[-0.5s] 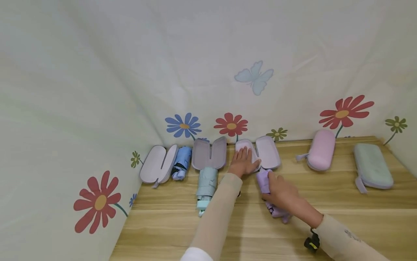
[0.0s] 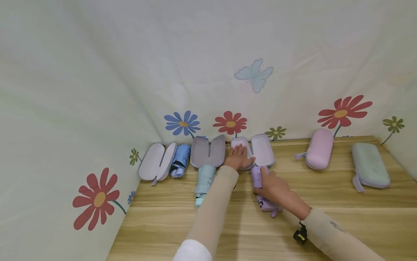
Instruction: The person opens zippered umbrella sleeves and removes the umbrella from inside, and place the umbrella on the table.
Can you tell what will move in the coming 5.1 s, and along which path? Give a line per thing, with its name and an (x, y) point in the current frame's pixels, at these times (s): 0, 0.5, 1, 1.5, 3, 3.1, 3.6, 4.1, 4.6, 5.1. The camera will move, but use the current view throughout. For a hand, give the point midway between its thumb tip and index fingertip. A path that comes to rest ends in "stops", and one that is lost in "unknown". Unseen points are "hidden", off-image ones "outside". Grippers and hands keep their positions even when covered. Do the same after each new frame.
purple folded umbrella: (263, 189) (259, 187) (257, 186) stops
pink zippered umbrella case: (320, 149) (320, 149) (320, 149) (320, 149) (320, 149) (320, 149) (321, 147) (319, 148) (321, 160) (317, 170)
left hand: (245, 151) (243, 150) (242, 149) (247, 145) (317, 175) (320, 172) (322, 153) (317, 157) (306, 156) (307, 161)
right hand: (253, 181) (249, 179) (247, 178) (257, 170) (333, 159) (339, 159) (360, 156) (355, 156) (346, 157) (343, 158)

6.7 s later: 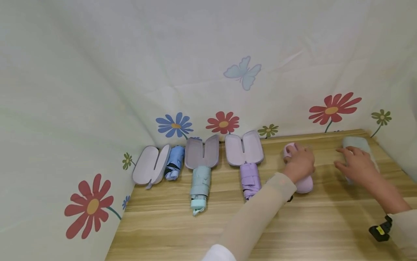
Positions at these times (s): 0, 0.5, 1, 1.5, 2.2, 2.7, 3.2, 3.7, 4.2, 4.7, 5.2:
pink zippered umbrella case: (298, 168) (298, 166) (301, 163) (300, 159) (301, 158) (300, 158) (299, 158) (300, 159) (300, 158) (302, 162) (301, 156)
left hand: (303, 161) (304, 166) (306, 160) (301, 157) (301, 157) (300, 156) (299, 156) (300, 156) (301, 156) (303, 160) (297, 152)
right hand: (330, 156) (327, 156) (325, 158) (316, 169) (315, 171) (318, 167) (322, 161) (325, 160) (325, 160) (325, 158) (320, 170)

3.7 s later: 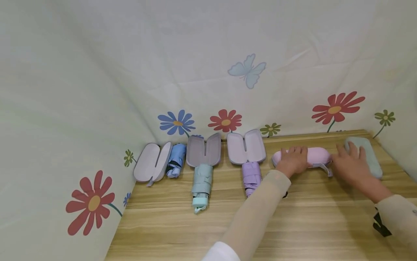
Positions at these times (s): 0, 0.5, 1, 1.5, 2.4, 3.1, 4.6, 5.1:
left hand: (303, 156) (303, 156) (305, 159) (300, 151) (296, 147) (300, 150) (302, 155) (293, 144)
right hand: (327, 160) (328, 160) (328, 158) (323, 170) (308, 169) (308, 158) (323, 153) (305, 178)

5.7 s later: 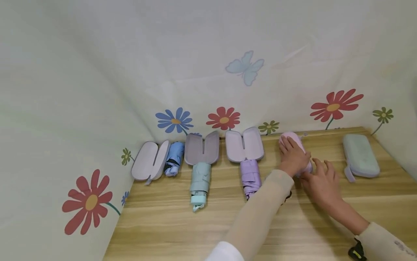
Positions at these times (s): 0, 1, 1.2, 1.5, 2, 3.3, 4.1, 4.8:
right hand: (294, 178) (304, 161) (301, 154) (298, 146) (299, 147) (309, 141) (315, 137) (320, 140)

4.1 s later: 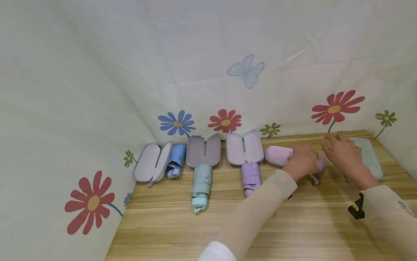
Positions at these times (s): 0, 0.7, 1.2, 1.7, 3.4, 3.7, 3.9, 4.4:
beige and black folded umbrella: hidden hidden (310, 164) (307, 148) (304, 145) stops
right hand: (317, 139) (321, 143) (314, 144) (306, 145) (299, 146) unknown

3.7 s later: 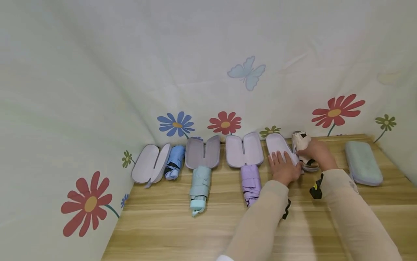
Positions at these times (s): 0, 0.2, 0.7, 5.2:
beige and black folded umbrella: (304, 148) (304, 148) (306, 147) (302, 192)

